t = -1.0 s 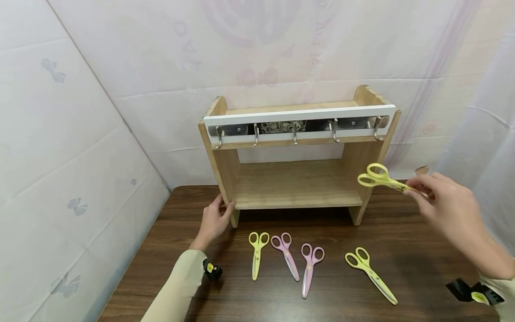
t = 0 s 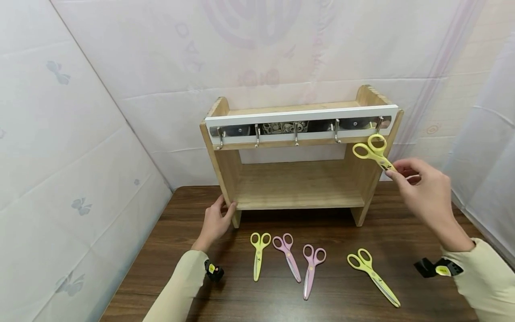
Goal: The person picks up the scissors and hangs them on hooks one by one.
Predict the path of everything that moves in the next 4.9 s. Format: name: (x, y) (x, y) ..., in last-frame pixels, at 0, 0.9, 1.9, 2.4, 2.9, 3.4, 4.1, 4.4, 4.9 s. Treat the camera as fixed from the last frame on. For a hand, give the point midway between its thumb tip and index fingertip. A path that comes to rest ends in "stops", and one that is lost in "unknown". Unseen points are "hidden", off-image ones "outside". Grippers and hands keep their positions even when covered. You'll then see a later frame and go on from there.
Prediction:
right hand: (385, 170) (379, 171) (368, 172) (369, 173) (376, 209) (368, 263) (371, 281) stops

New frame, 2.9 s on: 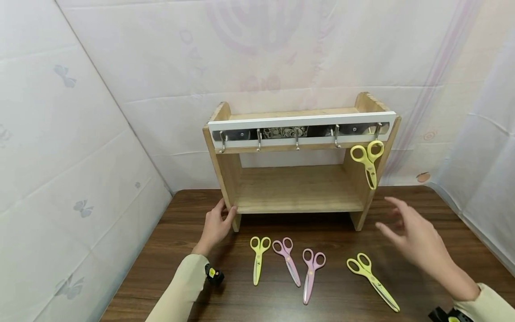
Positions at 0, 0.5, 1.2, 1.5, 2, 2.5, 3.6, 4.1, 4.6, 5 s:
yellow scissors: (372, 278) (371, 278) (372, 276) (372, 275) (372, 273) (370, 254) (350, 171) (341, 166) (336, 169) (334, 169)
right hand: (375, 213) (368, 267) (370, 285) (370, 285) (373, 286) (372, 266) (350, 181) (337, 176) (332, 180) (329, 183)

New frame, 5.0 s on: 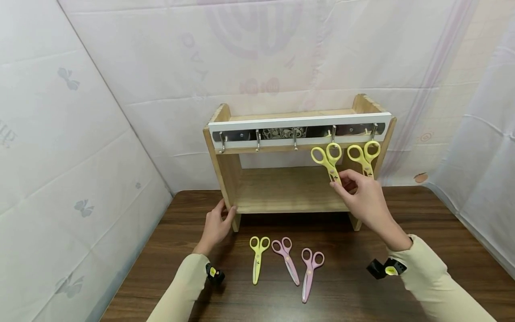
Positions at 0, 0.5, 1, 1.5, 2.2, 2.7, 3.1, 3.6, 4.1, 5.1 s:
right hand: (327, 183) (323, 183) (324, 183) (324, 184) (328, 222) (308, 255) (299, 271) (296, 279) (300, 281) (318, 276)

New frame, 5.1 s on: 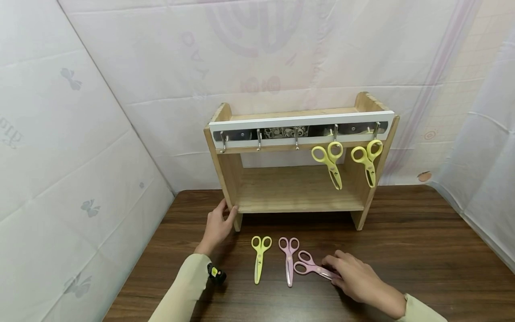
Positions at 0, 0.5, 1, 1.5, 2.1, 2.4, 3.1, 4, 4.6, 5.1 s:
pink scissors: (315, 268) (317, 270) (317, 269) (314, 259) (304, 203) (303, 187) (299, 172) (297, 171) stops
right hand: (321, 276) (328, 278) (328, 277) (326, 266) (314, 215) (308, 200) (299, 188) (296, 188) stops

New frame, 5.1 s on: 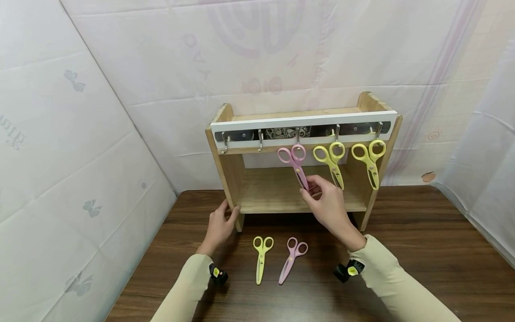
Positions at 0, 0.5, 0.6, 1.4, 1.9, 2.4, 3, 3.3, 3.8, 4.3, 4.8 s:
right hand: (296, 186) (295, 188) (294, 190) (287, 234) (280, 262) (277, 271) (283, 275) (288, 270) (294, 266) (295, 267) (296, 270)

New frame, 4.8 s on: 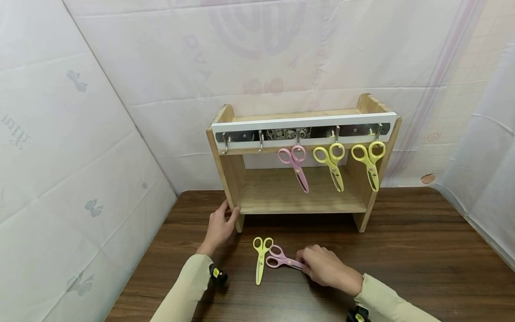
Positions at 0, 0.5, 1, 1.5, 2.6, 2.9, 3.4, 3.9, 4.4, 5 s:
pink scissors: (287, 261) (286, 247) (274, 215) (264, 188) (265, 174) stops
right hand: (295, 271) (295, 253) (283, 221) (271, 200) (265, 191) (263, 189) (262, 186) (263, 185) (262, 187) (259, 221)

